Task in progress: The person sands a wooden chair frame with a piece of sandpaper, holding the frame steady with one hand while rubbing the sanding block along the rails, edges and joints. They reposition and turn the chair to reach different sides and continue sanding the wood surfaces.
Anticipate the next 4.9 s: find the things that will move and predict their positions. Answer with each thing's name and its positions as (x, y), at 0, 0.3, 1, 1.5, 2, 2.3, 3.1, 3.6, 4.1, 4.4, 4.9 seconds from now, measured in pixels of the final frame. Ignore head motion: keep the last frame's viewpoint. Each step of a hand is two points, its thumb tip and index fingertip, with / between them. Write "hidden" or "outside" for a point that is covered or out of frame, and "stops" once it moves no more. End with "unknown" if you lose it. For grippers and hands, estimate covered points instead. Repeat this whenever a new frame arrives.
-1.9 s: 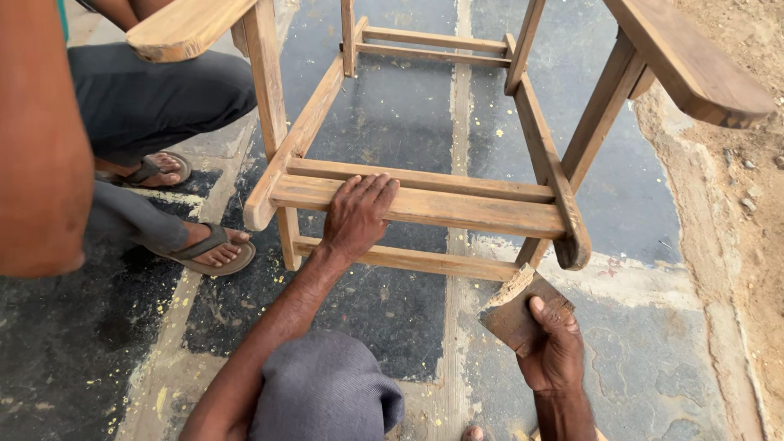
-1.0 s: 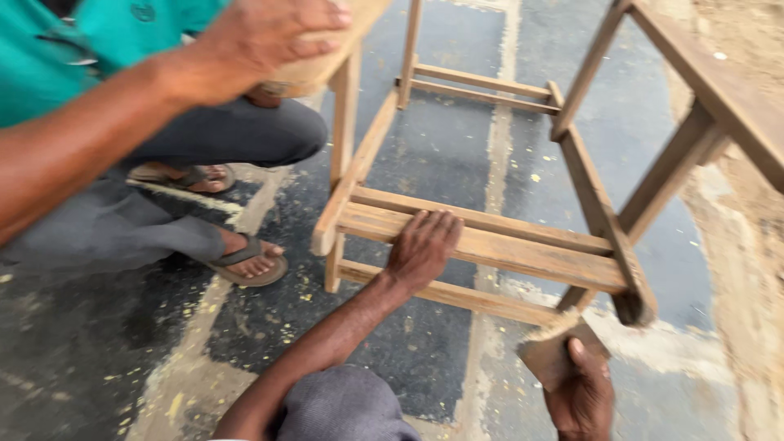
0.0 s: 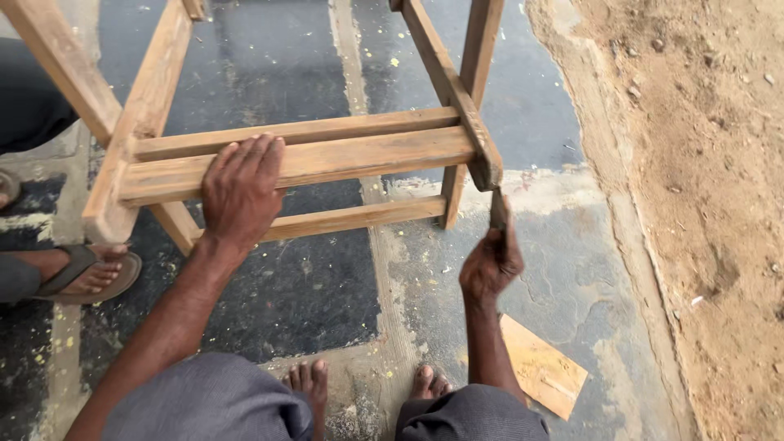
flat brown sanding scraper: (499, 211) (496, 208) (495, 221) (510, 239) (489, 210) (495, 225) (508, 218) (497, 215) (502, 228) (499, 227) (538, 191)
right hand: (495, 233)/(512, 217) (485, 211)/(492, 195) (501, 212)/(500, 212) (521, 229)/(522, 229) (505, 203)/(503, 201) (514, 213)/(515, 208) (516, 217)/(511, 216) (511, 218)/(513, 211) (509, 235)/(516, 225) (512, 231)/(519, 221) (538, 202)/(536, 182)

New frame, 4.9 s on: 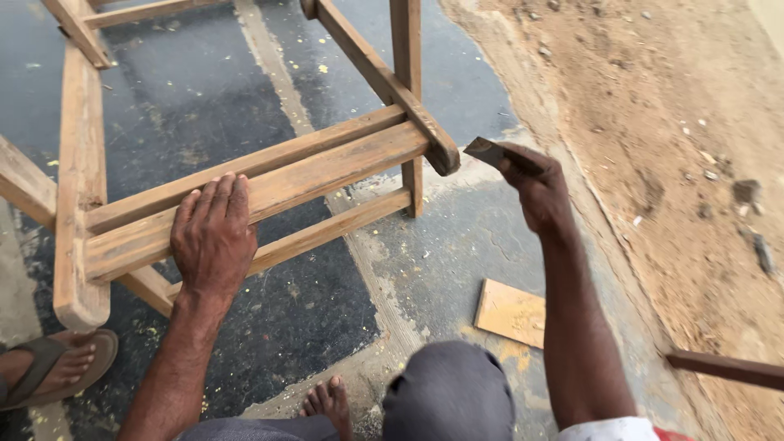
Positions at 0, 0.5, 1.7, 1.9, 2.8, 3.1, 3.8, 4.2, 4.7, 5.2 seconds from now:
flat brown sanding scraper: (496, 154) (475, 206) (446, 212) (448, 212) (448, 200) (472, 212) (482, 205) (483, 184) (501, 185) (459, 184)
left hand: (243, 210)/(240, 177) (238, 215)/(235, 181) (229, 221)/(224, 186) (231, 222)/(227, 186) (235, 218)/(230, 185) (234, 221)/(232, 186) (236, 223)/(235, 188) (225, 224)/(233, 189) (234, 225)/(229, 191) (223, 234)/(218, 195)
right hand: (499, 165)/(492, 147) (484, 213)/(474, 199) (447, 215)/(442, 207) (447, 211)/(441, 204) (447, 192)/(440, 205) (469, 205)/(465, 215) (483, 202)/(481, 208) (487, 179)/(488, 171) (508, 180)/(497, 172) (466, 192)/(452, 184)

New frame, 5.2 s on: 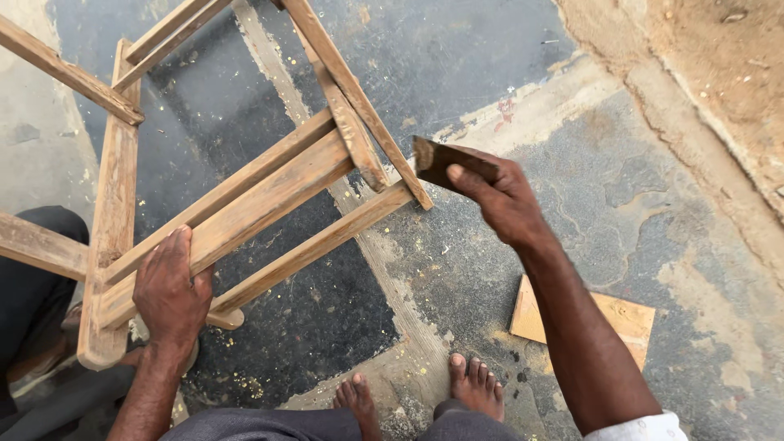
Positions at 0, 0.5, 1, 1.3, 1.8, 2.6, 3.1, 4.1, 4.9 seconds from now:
flat brown sanding scraper: (447, 165) (433, 163) (409, 165) (396, 124) (376, 116) (407, 168) (405, 156) (425, 167) (418, 191)
right hand: (454, 177)/(442, 165) (430, 170)/(415, 152) (410, 166)/(390, 162) (402, 121)/(387, 111) (375, 122)/(358, 111) (408, 177)/(384, 165) (399, 148)/(400, 135) (422, 167)/(411, 152) (412, 210)/(387, 207)

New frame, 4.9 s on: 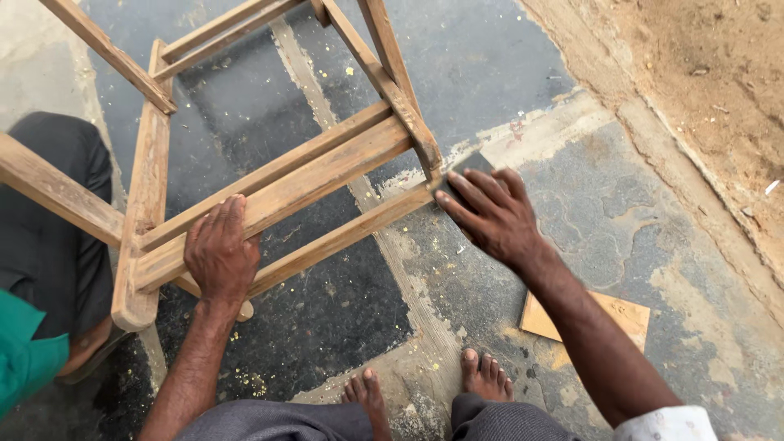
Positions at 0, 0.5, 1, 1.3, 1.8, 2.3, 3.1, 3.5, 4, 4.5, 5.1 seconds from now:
wooden chair frame: (272, 184) (272, 184) (272, 185) (272, 185) (269, 191) (268, 190) (269, 193) (271, 189) (257, 192) (253, 191) (277, 197)
flat brown sanding scraper: (463, 175) (472, 158) (463, 183) (465, 159) (464, 161) (465, 192) (439, 201) (438, 191) (533, 223) (491, 155) (486, 225)
left hand: (252, 224)/(241, 197) (254, 226)/(242, 197) (254, 223)/(242, 196) (254, 224)/(243, 197) (252, 229)/(242, 199) (256, 229)/(240, 200) (249, 231)/(238, 200) (255, 227)/(241, 199) (247, 212)/(243, 191) (258, 198)/(251, 183) (267, 222)/(266, 190)
right hand: (454, 195)/(437, 187) (476, 172)/(442, 166) (462, 175)/(443, 173) (473, 178)/(445, 170) (467, 171)/(446, 169) (469, 197)/(463, 176) (447, 192)/(447, 177) (449, 182)/(442, 166) (539, 227)/(535, 200) (510, 173)/(489, 157) (482, 254)/(454, 222)

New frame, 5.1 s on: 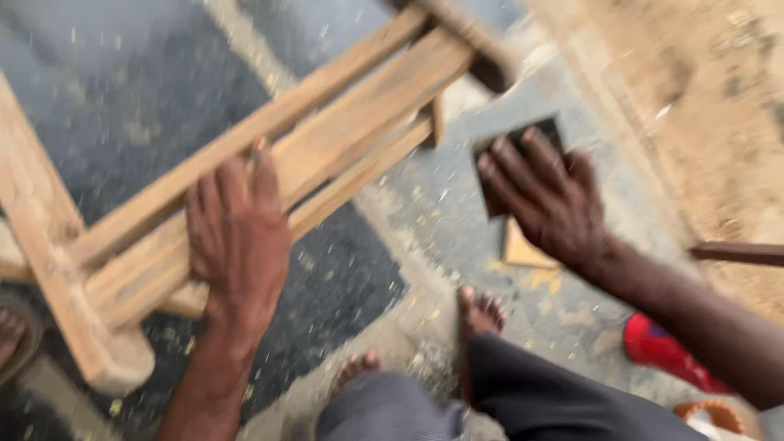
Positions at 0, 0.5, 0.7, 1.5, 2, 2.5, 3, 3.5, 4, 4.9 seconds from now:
wooden chair frame: (276, 153) (254, 152) (264, 144) (309, 133) (306, 134) (319, 126) (317, 129) (318, 127) (320, 121) (304, 125)
flat brown sanding scraper: (518, 163) (515, 187) (515, 168) (494, 148) (506, 107) (504, 108) (508, 113) (509, 119) (502, 96) (488, 65)
left hand: (266, 187)/(259, 145) (265, 195)/(253, 156) (270, 196)/(255, 151) (280, 186)/(261, 139) (280, 181)/(262, 139) (285, 183)/(268, 140) (283, 184)/(266, 142) (278, 185)/(265, 142) (284, 185)/(268, 140) (277, 183)/(265, 143)
right hand: (509, 192)/(487, 163) (509, 196)/(509, 169) (488, 178)/(493, 154) (468, 156)/(476, 123) (474, 139)/(481, 102) (476, 135)/(481, 93) (485, 140)/(485, 106) (477, 141)/(486, 99) (470, 131)/(480, 90) (462, 109)/(475, 86)

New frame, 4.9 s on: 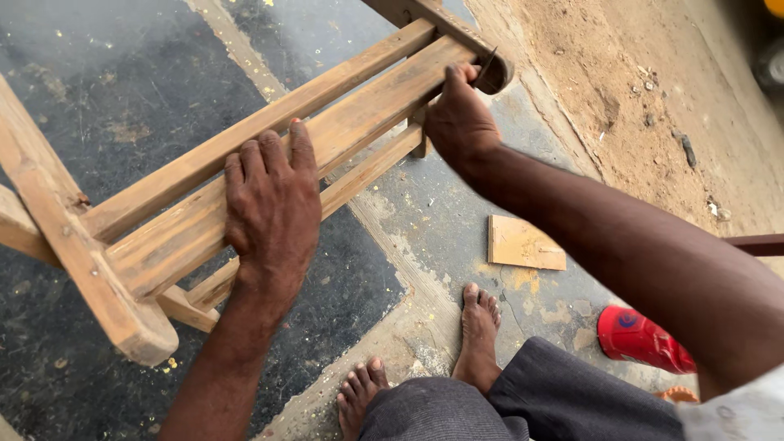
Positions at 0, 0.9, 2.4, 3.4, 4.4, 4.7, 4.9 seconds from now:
wooden chair frame: (288, 141) (292, 142) (266, 116) (266, 116) (299, 103) (311, 91) (311, 91)
flat brown sanding scraper: (483, 69) hidden (550, 262) (498, 239) (460, 232) (467, 224) (470, 222)
right hand: (460, 107)/(471, 87) (564, 197)/(560, 195) (563, 266)/(556, 256) (478, 209)/(470, 209) (400, 261)/(390, 258) (407, 256)/(397, 252) (418, 249)/(408, 243)

